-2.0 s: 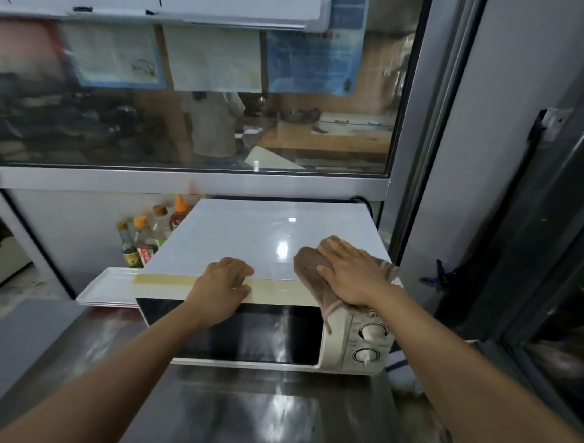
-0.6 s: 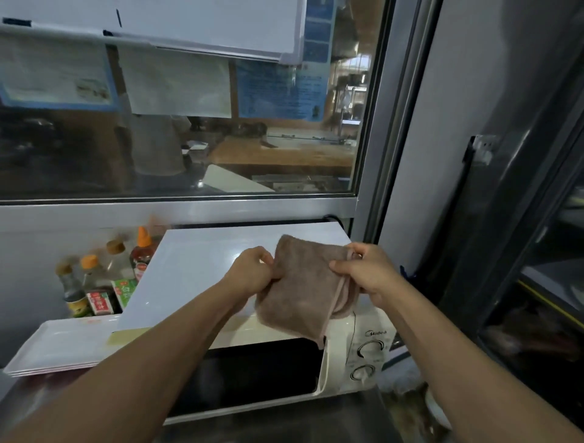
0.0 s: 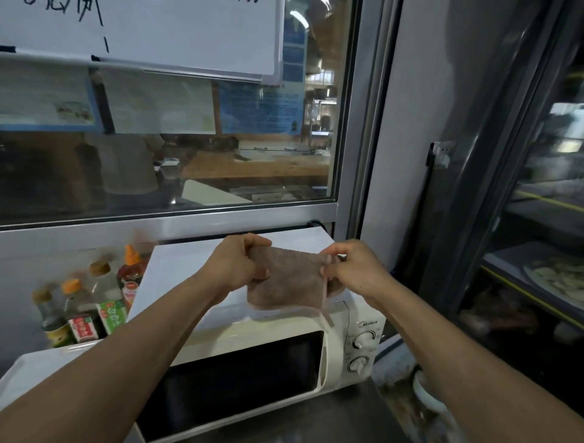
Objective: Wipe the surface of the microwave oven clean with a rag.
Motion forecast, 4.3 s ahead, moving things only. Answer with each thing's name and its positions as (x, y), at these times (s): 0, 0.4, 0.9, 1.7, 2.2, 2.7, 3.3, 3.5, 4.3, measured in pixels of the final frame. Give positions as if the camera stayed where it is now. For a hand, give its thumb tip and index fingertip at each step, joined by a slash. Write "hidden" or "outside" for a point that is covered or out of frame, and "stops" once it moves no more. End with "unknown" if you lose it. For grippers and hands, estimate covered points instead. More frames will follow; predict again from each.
brown cleaning rag: (290, 280) (328, 259) (311, 259) (314, 242) (312, 237) (300, 240) (297, 238) (264, 243) (201, 249)
left hand: (268, 275)/(273, 248) (301, 246)/(293, 249) (288, 245)/(286, 233) (283, 245)/(278, 240) (283, 245)/(278, 240) (257, 249)/(256, 237) (243, 253)/(244, 244) (209, 255)/(211, 244) (172, 271)/(178, 257)
right hand: (322, 272)/(316, 264) (346, 233)/(354, 232) (322, 239)/(323, 231) (318, 233)/(321, 227) (319, 229)/(315, 221) (300, 234)/(292, 225) (300, 236)/(288, 226) (265, 243)/(257, 234) (199, 243)/(194, 242)

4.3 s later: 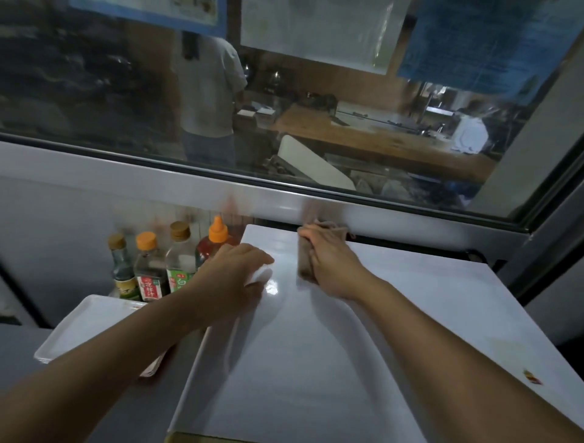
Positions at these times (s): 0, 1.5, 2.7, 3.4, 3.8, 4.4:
brown cleaning rag: (309, 250) (226, 269) (354, 328) (465, 311) (519, 337) (559, 369)
left hand: (268, 278)/(278, 257) (223, 326)/(219, 305) (268, 343)/(285, 317) (409, 366)/(416, 338) (408, 368)/(410, 343) (408, 365)/(408, 343)
right hand: (309, 243)/(300, 235) (235, 281)/(214, 284) (359, 366)/(332, 322) (470, 327)/(442, 296) (522, 353)/(497, 314) (563, 369)/(553, 324)

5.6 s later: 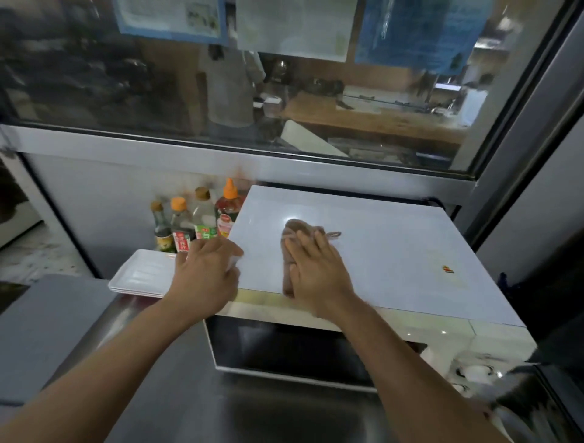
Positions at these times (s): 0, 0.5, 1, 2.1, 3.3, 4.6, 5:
brown cleaning rag: (297, 247) (282, 233) (254, 225) (202, 274) (415, 301) (499, 365) (507, 341)
left hand: (234, 266)/(243, 247) (233, 271)/(240, 251) (221, 273)/(219, 260) (178, 289)/(177, 267) (305, 313)/(318, 285) (401, 336)/(420, 317) (407, 330)/(417, 317)
right hand: (292, 261)/(290, 230) (281, 250)/(272, 219) (255, 233)/(244, 213) (202, 315)/(195, 288) (402, 331)/(412, 288) (513, 348)/(499, 330) (515, 331)/(529, 307)

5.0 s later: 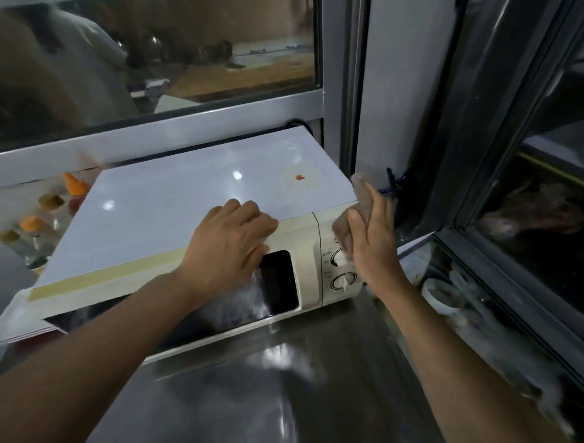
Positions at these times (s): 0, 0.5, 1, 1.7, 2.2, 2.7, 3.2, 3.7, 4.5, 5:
brown cleaning rag: (353, 217) (386, 247) (365, 238) (351, 239) (367, 224) (303, 246) (303, 237) (312, 306) (310, 313) (306, 260)
left hand: (260, 245)/(267, 230) (265, 243)/(270, 223) (265, 243)/(269, 222) (266, 242)/(269, 223) (265, 241)/(271, 222) (256, 231)/(270, 221) stops
right hand: (353, 205)/(362, 180) (390, 244)/(401, 237) (362, 247)/(366, 236) (346, 248)/(348, 244) (359, 226)/(370, 219) (295, 264)/(309, 244) (293, 259)/(310, 239) (299, 307)/(313, 299) (296, 314)/(314, 307) (308, 266)/(320, 244)

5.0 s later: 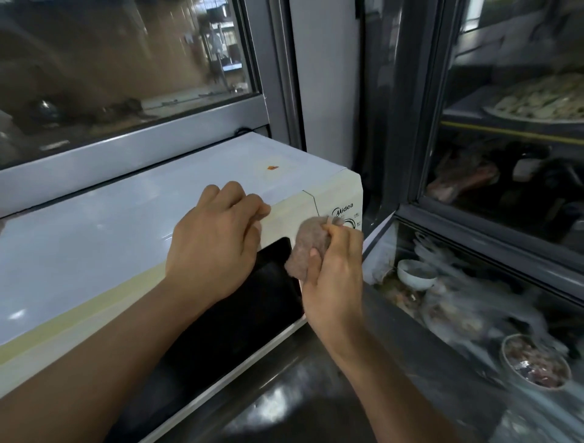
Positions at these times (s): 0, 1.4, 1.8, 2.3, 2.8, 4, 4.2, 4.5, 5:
brown cleaning rag: (310, 244) (359, 243) (338, 261) (338, 260) (361, 254) (333, 303) (335, 270) (336, 281) (354, 288)
right hand: (315, 249)/(320, 223) (360, 240)/(366, 229) (340, 265)/(340, 255) (334, 269)/(333, 259) (361, 241)/(369, 236) (338, 294)/(335, 285) (337, 265)/(335, 250) (340, 280)/(339, 265) (365, 281)/(363, 278)

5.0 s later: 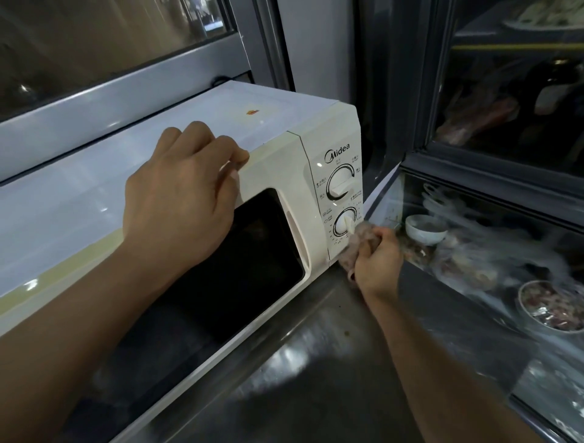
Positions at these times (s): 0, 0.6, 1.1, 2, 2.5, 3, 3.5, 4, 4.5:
brown cleaning rag: (359, 245) (330, 272) (299, 301) (366, 192) (329, 89) (312, 108) (239, 151) (288, 179) (313, 224)
left hand: (225, 163)/(238, 151) (225, 163)/(237, 151) (224, 161)/(235, 151) (227, 166)/(237, 161) (227, 169)/(239, 166) (156, 215)/(183, 185) (95, 274)/(122, 233) (100, 258)/(118, 235) (110, 267)/(119, 244)
right hand: (370, 236)/(368, 233) (345, 259)/(342, 260) (304, 291)/(306, 289) (366, 185)/(369, 178) (330, 91)/(326, 76) (320, 124)/(299, 103) (250, 163)/(241, 162) (289, 202)/(294, 177) (298, 246)/(321, 224)

